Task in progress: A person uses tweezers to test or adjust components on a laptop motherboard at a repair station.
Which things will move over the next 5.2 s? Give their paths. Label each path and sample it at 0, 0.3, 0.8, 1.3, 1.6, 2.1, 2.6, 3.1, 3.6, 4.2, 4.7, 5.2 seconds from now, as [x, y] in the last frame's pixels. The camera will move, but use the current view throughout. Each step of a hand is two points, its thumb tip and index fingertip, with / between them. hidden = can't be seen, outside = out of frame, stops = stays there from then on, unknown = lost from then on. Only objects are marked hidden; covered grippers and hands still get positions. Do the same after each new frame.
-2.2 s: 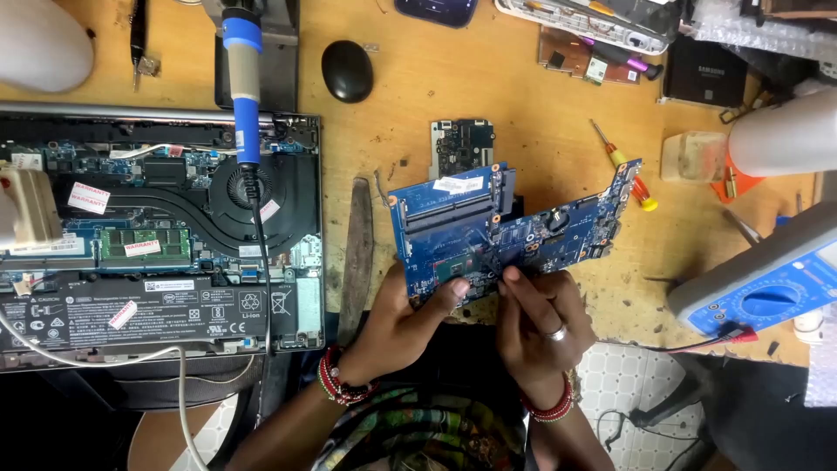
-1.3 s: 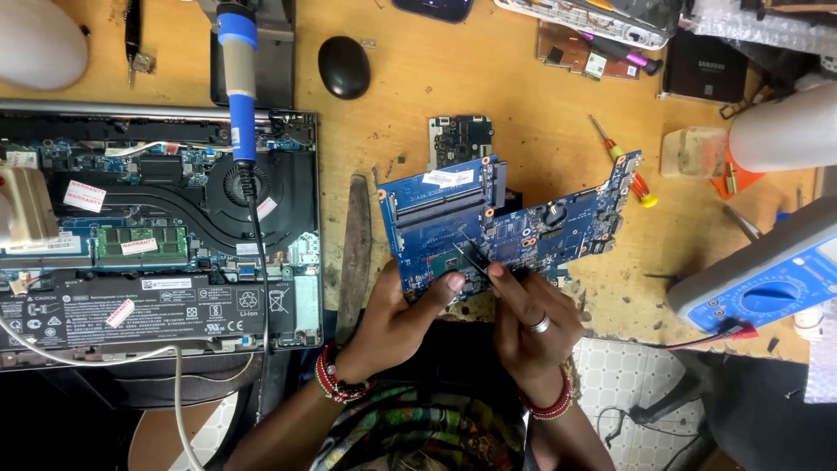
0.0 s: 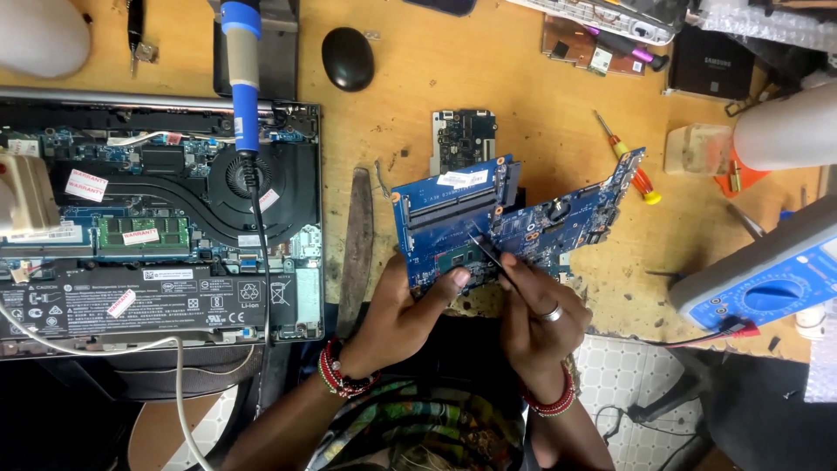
left hand: [462, 270]/[463, 225] [463, 268]/[466, 227] [460, 269]/[476, 241] [459, 269]/[472, 233] [461, 264]/[469, 228] [458, 269]/[470, 233] [461, 269]/[466, 228] [455, 272]/[467, 237] stops

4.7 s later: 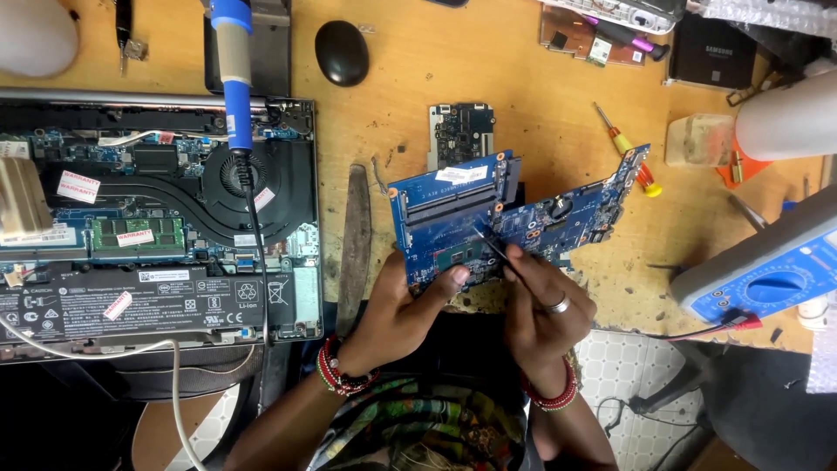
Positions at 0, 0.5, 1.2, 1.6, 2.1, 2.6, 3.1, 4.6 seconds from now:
black tweezers: [507, 262] [505, 262] [503, 263] [499, 263] [494, 263] [495, 264] [517, 278] [626, 238]
right hand: [510, 266]/[504, 254] [507, 267]/[504, 254] [507, 269]/[501, 255] [505, 269]/[500, 256] [502, 273]/[496, 258] [503, 272]/[496, 258] [509, 288]/[521, 272] [646, 238]/[628, 238]

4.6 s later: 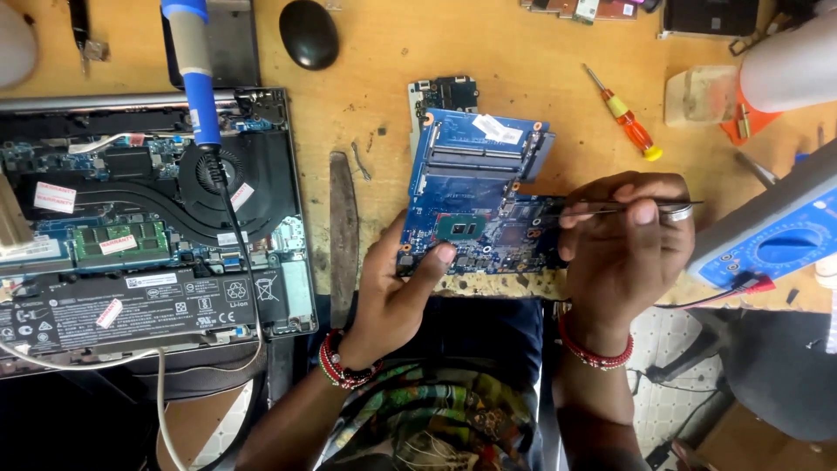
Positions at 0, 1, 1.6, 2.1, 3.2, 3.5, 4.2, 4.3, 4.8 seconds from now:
black tweezers: [620, 205] [603, 204] [599, 200] [597, 200] [596, 202] [597, 203] [593, 206] stops
left hand: [447, 246]/[451, 200] [443, 245]/[437, 195] [442, 243]/[439, 194] [442, 244]/[441, 197] [443, 245]/[439, 196] [440, 246]/[424, 191] [442, 242]/[439, 193] [441, 246]/[426, 190] [440, 246]/[424, 191]
right hand: [641, 203]/[623, 205] [626, 206]/[611, 203] [626, 200]/[610, 196] [626, 198]/[610, 198] [627, 205]/[610, 201] [628, 207]/[610, 204] [621, 208]/[605, 205] stops

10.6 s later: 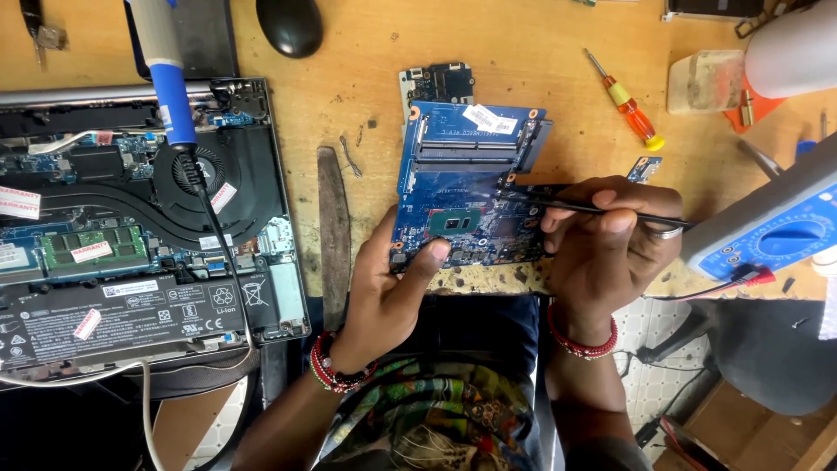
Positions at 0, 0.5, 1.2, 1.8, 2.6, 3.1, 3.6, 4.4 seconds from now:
black tweezers: [594, 211] [595, 211] [595, 213] [597, 213] [599, 214] [634, 206] [635, 214] [623, 231]
left hand: [439, 244]/[433, 192] [440, 243]/[439, 197] [439, 241]/[442, 192] [439, 248]/[404, 185] [442, 246]/[435, 196] [443, 245]/[435, 185] stops
right hand: [622, 213]/[610, 208] [624, 216]/[610, 209] [624, 215]/[612, 210] [626, 216]/[611, 211] [619, 214]/[600, 208] [663, 200]/[666, 198] [672, 215]/[672, 210] [647, 246]/[648, 234]

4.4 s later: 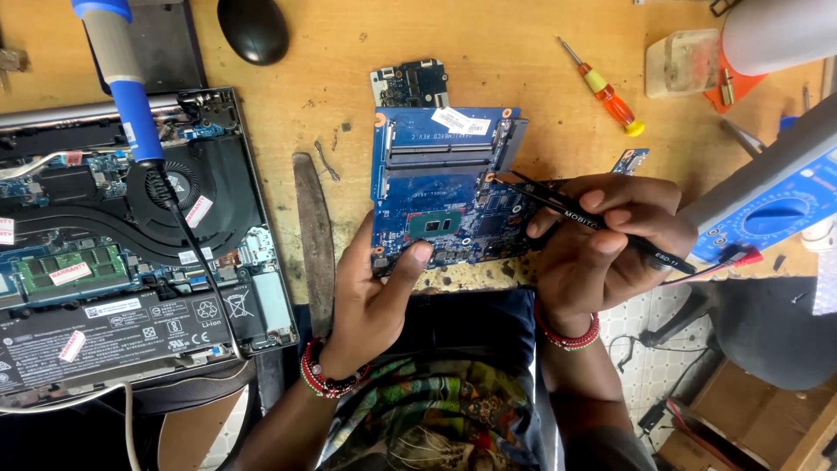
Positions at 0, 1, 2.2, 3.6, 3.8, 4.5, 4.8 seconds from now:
black tweezers: [594, 224] [598, 223] [593, 248] [568, 263] stops
left hand: [419, 245]/[414, 189] [419, 253]/[381, 192] [421, 246]/[415, 199] [405, 247]/[407, 203] [408, 245]/[409, 200] stops
right hand: [617, 238]/[619, 225] [623, 231]/[623, 224] [613, 273]/[617, 256] [576, 296]/[585, 275] [576, 298]/[584, 275] [585, 300]/[597, 280] [580, 303]/[590, 276]

